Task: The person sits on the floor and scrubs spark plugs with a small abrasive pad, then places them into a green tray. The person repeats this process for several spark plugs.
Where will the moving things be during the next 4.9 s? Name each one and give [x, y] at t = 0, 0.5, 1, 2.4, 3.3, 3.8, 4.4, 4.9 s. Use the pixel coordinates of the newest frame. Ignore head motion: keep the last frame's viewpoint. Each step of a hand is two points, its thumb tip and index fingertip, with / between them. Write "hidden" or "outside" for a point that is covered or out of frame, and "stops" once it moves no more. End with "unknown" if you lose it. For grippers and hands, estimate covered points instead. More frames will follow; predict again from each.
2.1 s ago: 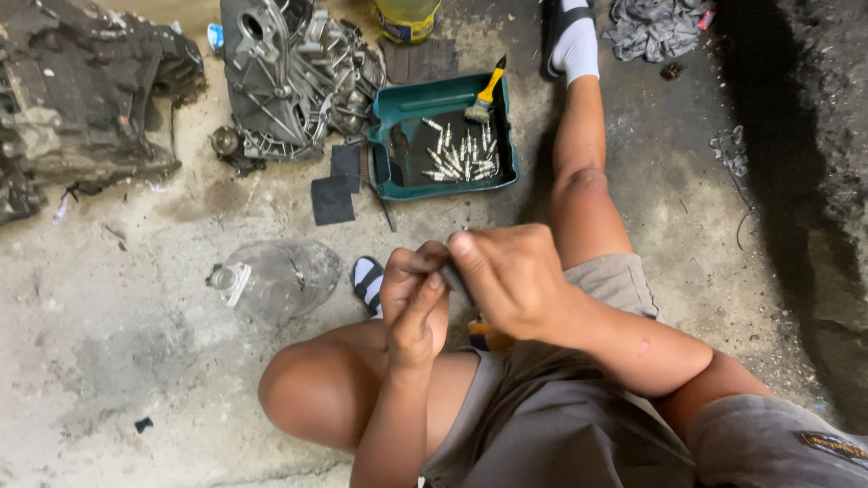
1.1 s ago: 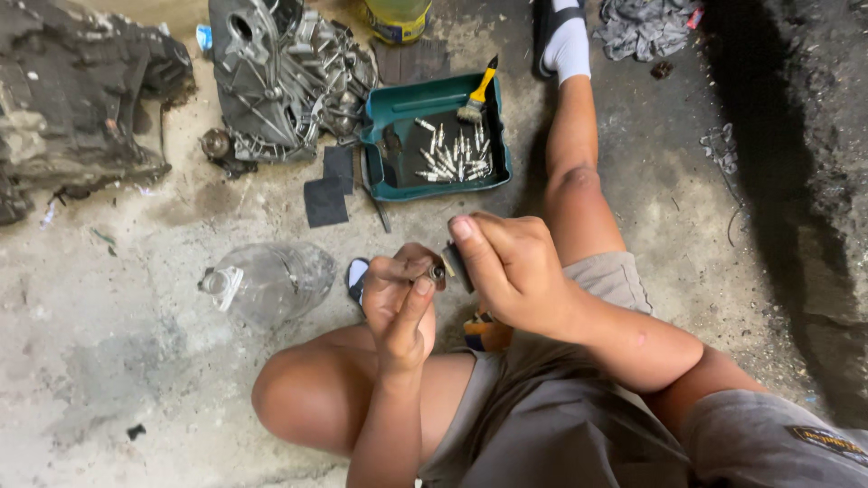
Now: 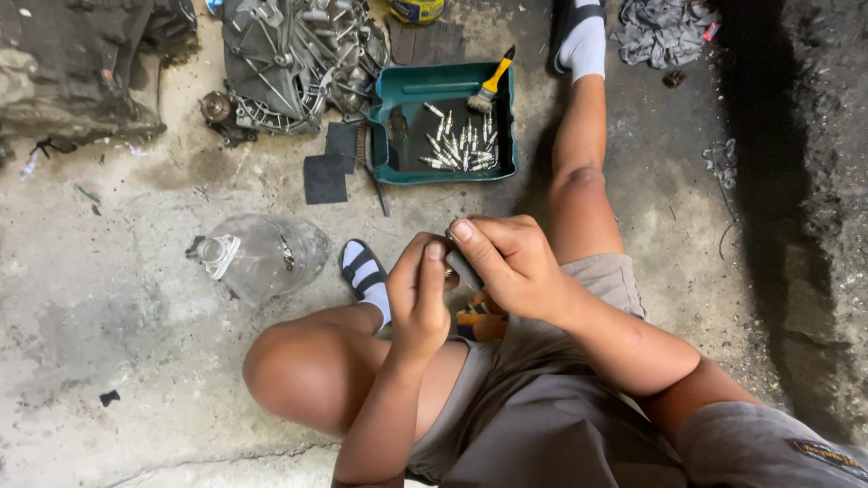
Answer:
metal spark plug: [449, 272] [441, 248] [433, 263] [414, 279] [415, 266] [419, 278] [424, 294] [422, 295]
small dark abrasive pad: [462, 267] [454, 271] [450, 274] [435, 255] [438, 240] [416, 253] [433, 252] [430, 292]
left hand: [434, 249]/[450, 260] [430, 248]/[445, 262] [407, 236]/[432, 258] [386, 243]/[422, 279] [392, 237]/[424, 272] [395, 231]/[424, 257] [402, 265]/[410, 261] [388, 256]/[413, 283]
right hand: [460, 229]/[464, 254] [450, 229]/[452, 259] [446, 246]/[458, 269] [432, 236]/[448, 253] [427, 208]/[447, 234] [419, 232]/[432, 241] [432, 226]/[446, 244] [427, 236]/[450, 265]

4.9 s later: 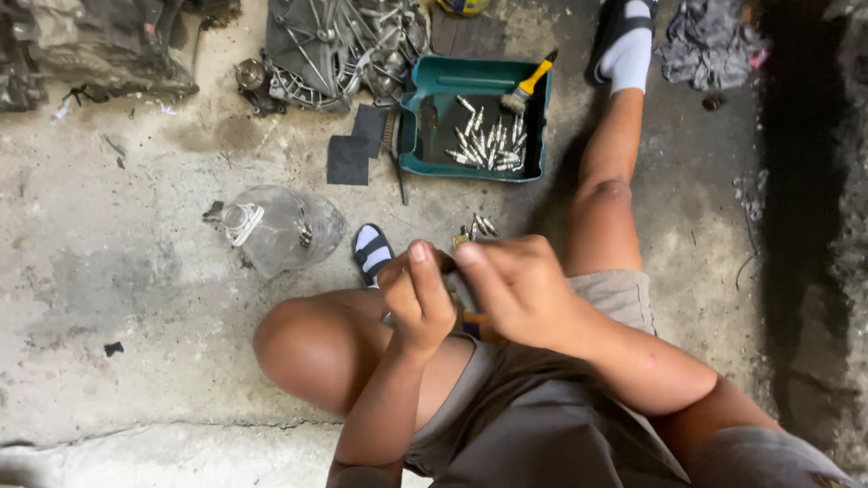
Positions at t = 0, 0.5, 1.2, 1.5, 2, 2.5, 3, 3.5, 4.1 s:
metal spark plug: [449, 287] [426, 257] [437, 258] [434, 258] [429, 260] [444, 262] [442, 260] [440, 259] hidden
small dark abrasive pad: [460, 286] [488, 260] [455, 257] [444, 262] [464, 238] [447, 247] [451, 270] [460, 270] [449, 274]
left hand: [421, 245]/[440, 274] [402, 228]/[438, 256] [411, 218]/[437, 255] [410, 220]/[433, 264] [411, 223]/[438, 268] [417, 225]/[443, 266] [421, 226]/[447, 266] [419, 222]/[447, 263] [422, 229]/[445, 276]
right hand: [466, 229]/[482, 261] [481, 217]/[495, 261] [456, 206]/[463, 236] [453, 205]/[465, 239] [462, 200]/[475, 236] [452, 206]/[470, 233] [465, 222]/[477, 242] [459, 216]/[467, 236] [457, 237]/[463, 231]

